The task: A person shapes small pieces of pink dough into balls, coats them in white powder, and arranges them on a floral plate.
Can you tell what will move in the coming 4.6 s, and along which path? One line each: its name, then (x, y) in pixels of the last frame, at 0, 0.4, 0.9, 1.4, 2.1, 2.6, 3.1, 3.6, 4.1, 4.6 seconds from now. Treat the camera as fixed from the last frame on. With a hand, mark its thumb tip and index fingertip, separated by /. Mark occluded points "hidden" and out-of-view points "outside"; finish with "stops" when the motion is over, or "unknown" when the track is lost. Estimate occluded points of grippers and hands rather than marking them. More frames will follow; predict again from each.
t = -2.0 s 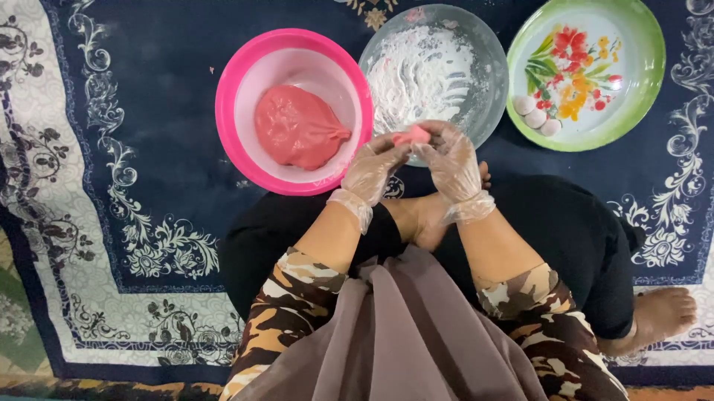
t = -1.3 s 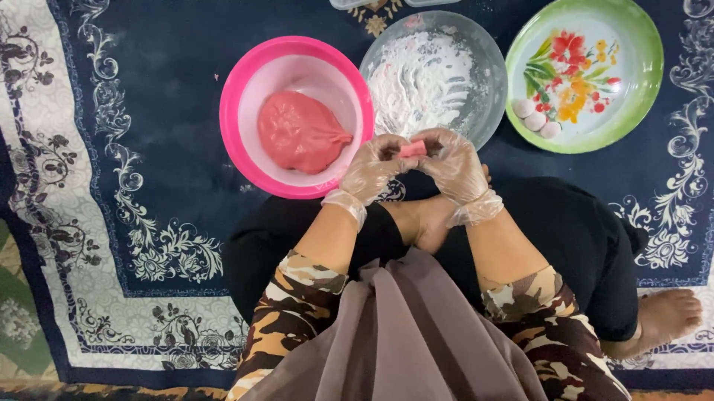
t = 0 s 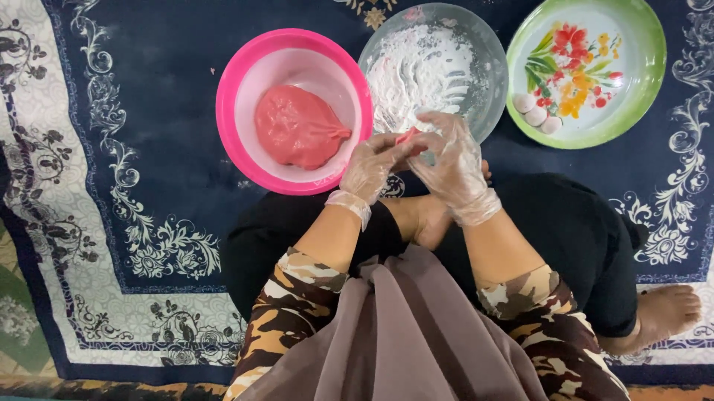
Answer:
small piece of pink dough: (407, 136) (419, 132) (411, 145) (413, 140) (421, 127) (412, 137) (423, 137) (414, 145) (414, 138) (410, 147)
left hand: (408, 140)/(405, 135) (412, 142)/(403, 122) (415, 158)/(409, 142) (409, 142)/(402, 130) (371, 121)/(372, 130) (417, 143)/(410, 139) (415, 145)/(406, 131) (412, 149)/(409, 144) (409, 140)/(405, 129) (408, 157)/(403, 140)
right hand: (409, 152)/(410, 143) (415, 141)/(425, 126) (424, 145)/(421, 139) (411, 149)/(420, 129) (476, 112)/(467, 102) (406, 153)/(412, 146) (424, 139)/(431, 125) (421, 148)/(425, 135) (423, 144)/(423, 129) (413, 159)/(413, 142)

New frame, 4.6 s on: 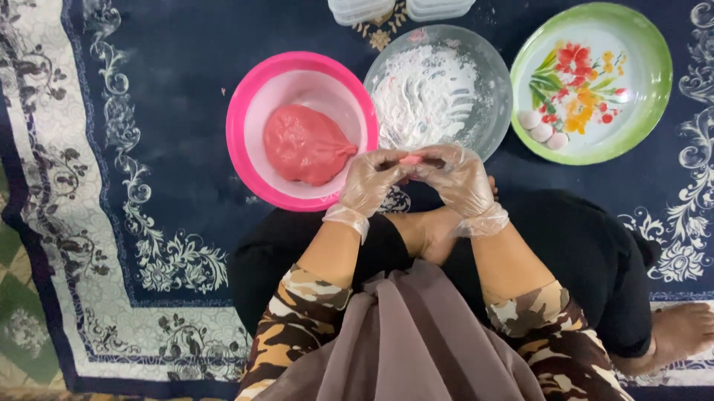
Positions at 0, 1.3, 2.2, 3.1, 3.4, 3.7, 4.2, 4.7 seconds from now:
small piece of pink dough: (411, 159) (404, 147) (418, 159) (423, 167) (423, 165) (420, 169) (424, 162) (424, 163)
left hand: (409, 168)/(404, 152) (405, 157)/(400, 140) (418, 166)/(415, 157) (412, 168)/(410, 164) (412, 168)/(410, 164) (409, 164)/(405, 156) (412, 159)/(413, 154) (404, 156)/(420, 162)
right hand: (413, 171)/(413, 154) (408, 164)/(405, 156) (418, 164)/(413, 151) (410, 193)/(414, 145) (417, 175)/(415, 154) (419, 177)/(409, 154) (414, 167)/(415, 145) (416, 162)/(414, 145)

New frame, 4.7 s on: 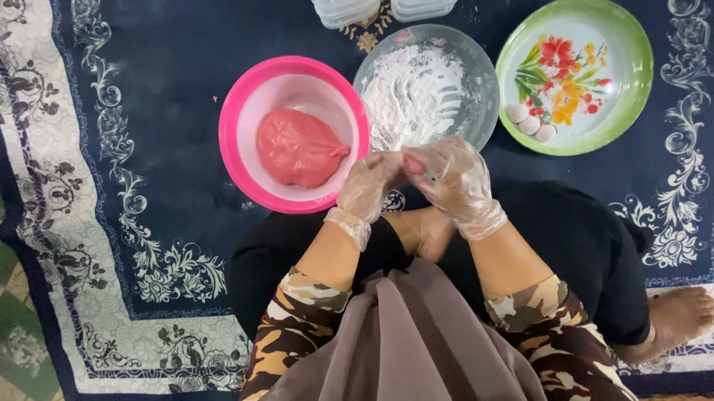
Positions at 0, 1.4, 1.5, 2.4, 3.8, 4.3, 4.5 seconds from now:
small piece of pink dough: (415, 165) (415, 164) (413, 166) (406, 167) (399, 155) stops
left hand: (395, 159)/(411, 164) (407, 168)/(405, 165) (404, 167)/(401, 169) (418, 183)/(412, 168) (387, 160)/(384, 157) stops
right hand: (407, 163)/(405, 147) (403, 171)/(405, 141) (399, 192)/(406, 137) (400, 187)/(398, 152) (434, 159)/(419, 118) (405, 167)/(409, 164) (409, 172)/(408, 138)

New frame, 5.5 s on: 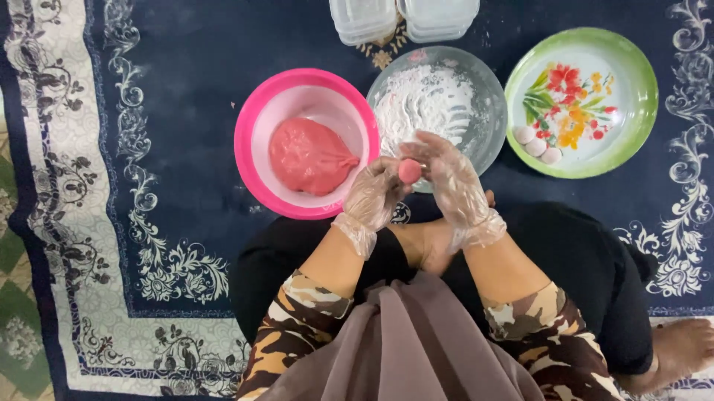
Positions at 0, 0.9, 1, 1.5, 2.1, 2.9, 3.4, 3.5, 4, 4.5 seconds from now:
small piece of pink dough: (409, 170) (409, 167) (413, 169) (383, 179) hidden hidden hidden hidden hidden hidden
left hand: (400, 166)/(399, 166) (399, 162)/(398, 166) (399, 159)/(400, 166) (364, 137)/(387, 115) (337, 152)/(368, 161) (334, 165)/(374, 106) (349, 138)/(399, 116) (364, 143)/(415, 123) (327, 138)/(376, 112) (370, 168)/(384, 137)
right hand: (433, 163)/(415, 136) (400, 170)/(400, 146) (404, 164)/(399, 149) (401, 170)/(414, 122) (327, 176)/(321, 120) (344, 153)/(351, 93) (336, 258)/(337, 196) (338, 220)/(334, 164) (350, 220)/(349, 157) (352, 188)/(345, 121)

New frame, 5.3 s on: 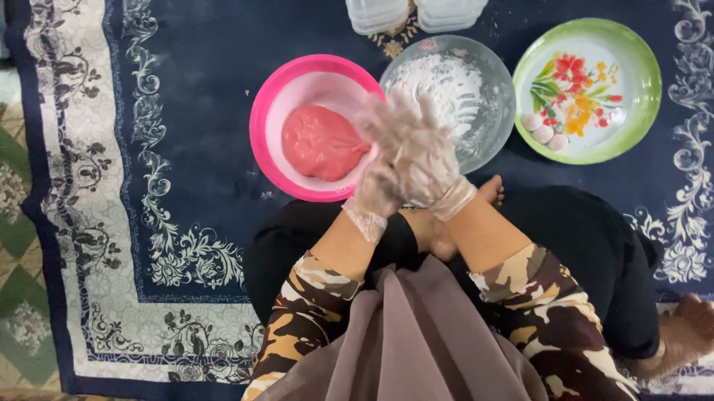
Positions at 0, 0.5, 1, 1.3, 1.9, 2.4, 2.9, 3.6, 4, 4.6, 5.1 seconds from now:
small piece of pink dough: hidden hidden (398, 165) (395, 164) (390, 164) (394, 173) (404, 166) (435, 141) (447, 131) (433, 129) (423, 129)
left hand: (382, 174)/(371, 130) (361, 126)/(407, 99) (360, 137)/(402, 124) (361, 126)/(405, 104) (356, 126)/(388, 104) (363, 127)/(404, 111) (376, 127)/(412, 111) (354, 131)/(393, 123) (344, 131)/(364, 120) stops
right hand: (382, 131)/(419, 85) (358, 222)/(357, 149) (374, 193)/(384, 116) (360, 221)/(362, 147) (370, 207)/(385, 123) (417, 171)/(422, 120) (409, 175)/(404, 141) (392, 183)/(387, 153) (433, 136)/(439, 127) (401, 119)/(393, 111) (429, 160)/(419, 157)

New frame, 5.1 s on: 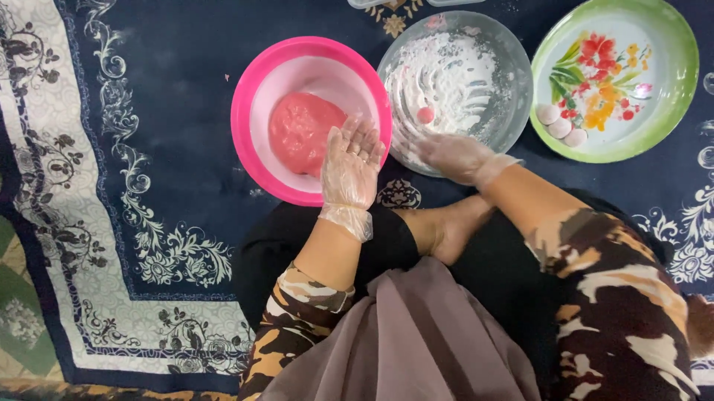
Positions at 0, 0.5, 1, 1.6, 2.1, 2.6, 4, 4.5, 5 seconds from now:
left hand: (333, 130)/(355, 117) (333, 128)/(353, 117) (337, 128)/(355, 116) (342, 127)/(357, 117) (345, 127)/(360, 116) stops
right hand: (429, 153)/(419, 149) (428, 163)/(424, 152) (432, 143)/(429, 133) (434, 109)/(423, 96) (435, 157)/(430, 126) (434, 143)/(432, 134) (423, 115)/(427, 112) (424, 119)/(444, 107) (430, 133)/(426, 113)

